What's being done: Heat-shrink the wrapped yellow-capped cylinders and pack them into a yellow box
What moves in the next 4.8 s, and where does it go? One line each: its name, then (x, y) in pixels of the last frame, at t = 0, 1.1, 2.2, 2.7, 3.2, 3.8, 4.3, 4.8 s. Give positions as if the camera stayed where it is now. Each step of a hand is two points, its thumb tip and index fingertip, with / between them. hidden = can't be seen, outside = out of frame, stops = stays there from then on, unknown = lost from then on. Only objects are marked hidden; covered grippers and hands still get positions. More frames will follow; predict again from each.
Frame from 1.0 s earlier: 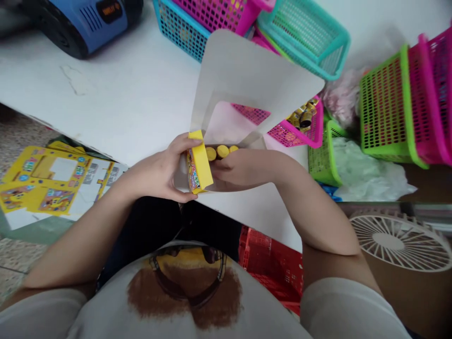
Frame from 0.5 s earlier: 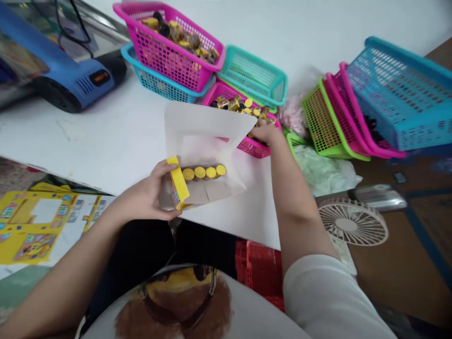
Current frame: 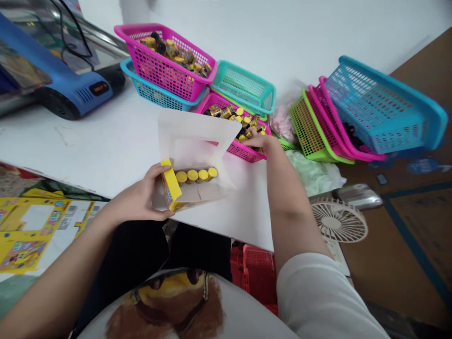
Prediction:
yellow cardboard box with open lid: (192, 183) (196, 182) (204, 188) stops
yellow-capped cylinder: hidden (281, 115) (237, 158) (252, 151) (260, 157) (243, 155) (232, 158) (211, 158)
small bunch of yellow-capped cylinders: hidden (283, 102) (215, 149) (202, 168) (195, 177) (188, 187) stops
left hand: (170, 212)/(170, 167) (170, 214)/(160, 158) (208, 162)/(217, 122) (203, 173)/(204, 160) (194, 184)/(195, 185) (226, 174)/(235, 136) (227, 179)/(228, 153) (213, 173)/(217, 155)
right hand: (239, 149)/(246, 135) (267, 110)/(270, 86) (220, 169)/(207, 131) (234, 162)/(224, 118) (243, 165)/(228, 133) (217, 173)/(229, 155) (231, 153)/(221, 143) (226, 161)/(220, 149)

